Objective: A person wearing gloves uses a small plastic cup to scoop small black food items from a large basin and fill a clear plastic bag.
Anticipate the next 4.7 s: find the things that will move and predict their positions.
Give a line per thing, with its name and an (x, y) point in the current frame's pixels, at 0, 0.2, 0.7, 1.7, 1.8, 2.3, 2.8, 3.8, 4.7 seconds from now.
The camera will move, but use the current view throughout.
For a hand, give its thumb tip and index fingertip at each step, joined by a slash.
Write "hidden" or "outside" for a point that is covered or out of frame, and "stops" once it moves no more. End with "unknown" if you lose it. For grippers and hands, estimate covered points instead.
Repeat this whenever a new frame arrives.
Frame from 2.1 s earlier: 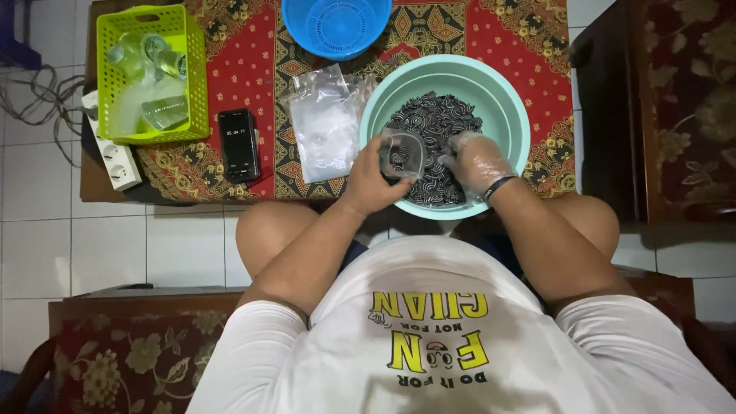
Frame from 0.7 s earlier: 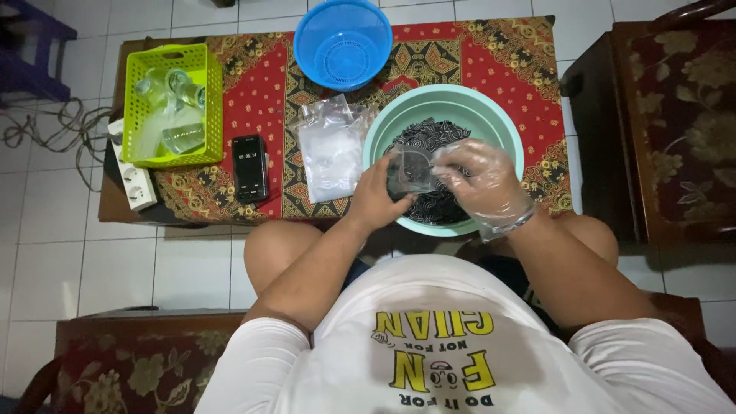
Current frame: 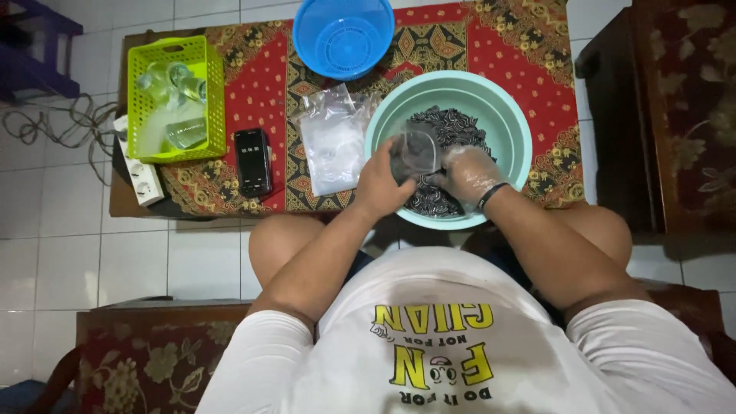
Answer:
right hand: (433, 179)/(447, 172) (438, 172)/(440, 170) (459, 146)/(451, 137) (456, 139)/(462, 124) (448, 162)/(457, 134) (452, 161)/(448, 152) (439, 151)/(455, 143) (425, 165)/(437, 149) (439, 140)/(443, 137)

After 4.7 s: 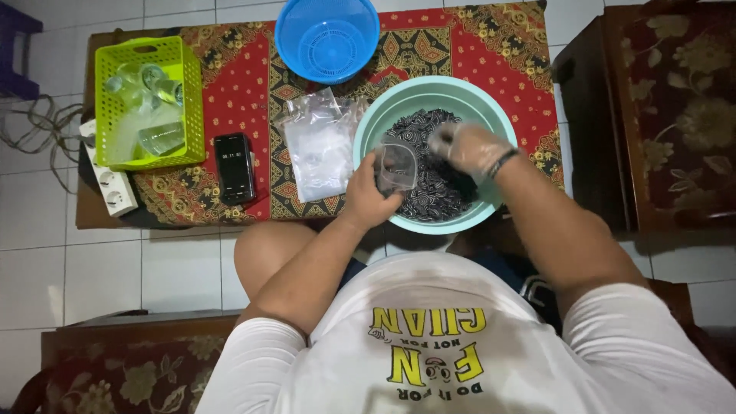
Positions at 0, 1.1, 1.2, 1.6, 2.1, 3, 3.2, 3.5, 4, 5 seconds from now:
clear plastic bag with black snacks: (397, 168) (399, 168) (400, 168) (402, 166) (405, 168) (397, 157) (407, 159) (405, 161) (405, 157) (405, 153)
round blue plastic colander: (328, 36) (328, 36) (328, 36) (328, 36) (326, 33) (382, 57) stops
left hand: (401, 192)/(386, 158) (401, 194)/(382, 154) (401, 193)/(382, 152) (402, 191)/(382, 152) (401, 192)/(388, 149) (407, 182)/(381, 147) (417, 183)/(387, 144) (412, 184)/(385, 146) (415, 184)/(387, 146) (407, 178)/(383, 144)
right hand: (429, 147)/(432, 144) (423, 144)/(436, 146) (430, 147)/(450, 149) (429, 138)/(457, 147) (346, 78)/(335, 66) (422, 174)/(425, 142) (426, 202)/(427, 167) (425, 219)/(413, 179) (435, 185)/(440, 162) (425, 133)/(436, 125)

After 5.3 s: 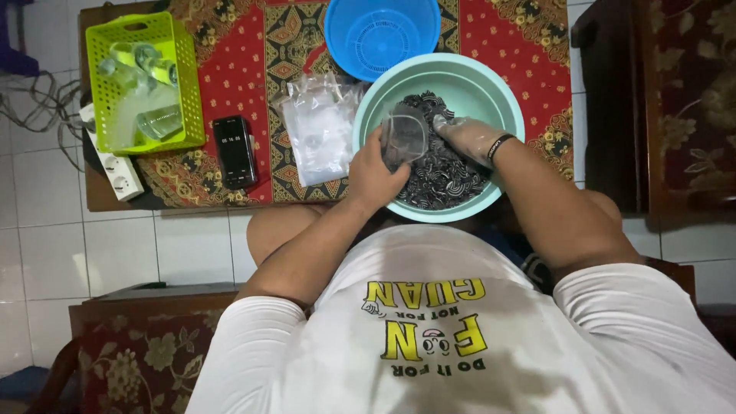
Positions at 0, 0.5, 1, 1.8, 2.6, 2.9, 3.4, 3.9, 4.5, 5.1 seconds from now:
clear plastic bag with black snacks: (404, 137) (403, 135) (403, 136) (403, 139) (396, 140) (410, 150) (417, 162) stops
black spiral-striped snack pieces: hidden hidden hidden hidden hidden (446, 159) (455, 146) (453, 136) (469, 139) (469, 142)
left hand: (408, 162)/(384, 126) (409, 163)/(382, 126) (408, 163)/(382, 128) (411, 165)/(382, 128) (414, 164)/(375, 122) (430, 178)/(392, 130) (429, 186)/(400, 143) (426, 190)/(400, 144) stops
right hand: (430, 124)/(449, 130) (435, 147)/(460, 129) (421, 152)/(429, 141) (432, 149)/(451, 140) (449, 152)/(461, 134) (443, 168)/(440, 157) (452, 150)/(443, 139) (462, 138)/(449, 127) (457, 137)/(457, 141) (460, 138)/(453, 146)

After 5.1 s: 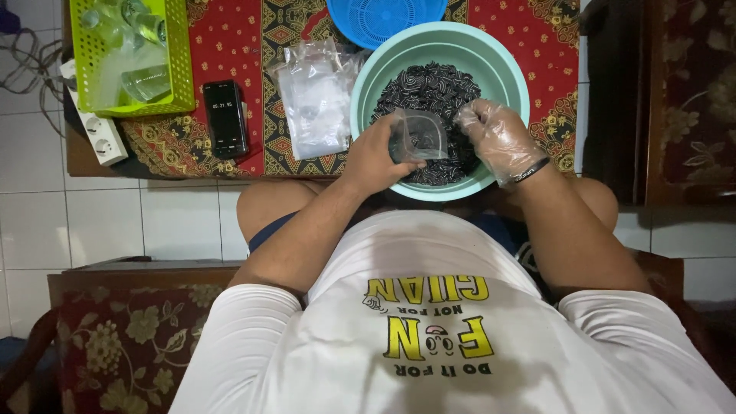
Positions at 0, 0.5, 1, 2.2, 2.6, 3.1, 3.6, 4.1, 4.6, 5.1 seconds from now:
black spiral-striped snack pieces: (473, 117) hidden hidden (464, 117) (477, 112) (469, 113) (471, 111) (466, 113) (436, 119) hidden
right hand: (464, 113)/(455, 121) (444, 155)/(443, 145) (432, 161)/(436, 151) (469, 106)/(463, 107) (445, 106)/(450, 110) (479, 119)/(453, 88) (486, 103)/(462, 84) (470, 106)/(458, 96) (443, 109)/(429, 107) (452, 88)/(431, 85)

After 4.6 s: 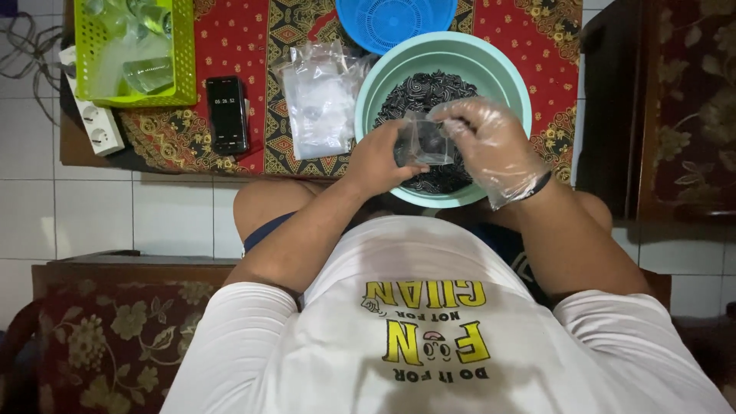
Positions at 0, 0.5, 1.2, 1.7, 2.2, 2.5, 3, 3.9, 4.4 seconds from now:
clear plastic bag with black snacks: (424, 141) (425, 139) (426, 140) (423, 132) (453, 104) (452, 118) (442, 140) (385, 100) (390, 90)
left hand: (426, 169)/(408, 125) (424, 169)/(410, 125) (430, 168)/(410, 122) (426, 163)/(410, 124) (406, 121)/(417, 119) (439, 167)/(407, 111) (443, 174)/(428, 120) (411, 138)/(384, 103) (413, 136)/(384, 108)
right hand: (450, 117)/(436, 114) (461, 96)/(440, 93) (466, 90)/(455, 85) (418, 148)/(434, 131) (495, 114)/(494, 119) (484, 139)/(474, 134) (464, 173)/(458, 168) (443, 141)/(446, 134) (427, 119)/(426, 84)

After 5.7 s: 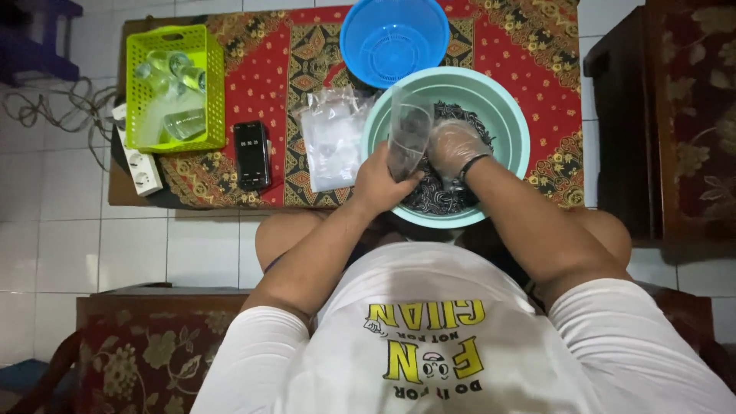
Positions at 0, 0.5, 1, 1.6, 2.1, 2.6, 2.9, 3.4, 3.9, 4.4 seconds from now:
clear plastic bag with black snacks: (407, 136) (393, 132) (405, 133) (410, 135) (427, 140) (427, 141) (427, 142) (398, 117) (416, 128) (419, 129)
right hand: (429, 160)/(434, 150) (437, 163)/(437, 158) (419, 129)/(426, 132) (425, 140)/(429, 138) (488, 108)/(483, 110) (491, 129)/(499, 135) (490, 119)/(469, 124) (456, 155)/(449, 144) (436, 199)/(439, 149) (453, 147)/(453, 137)

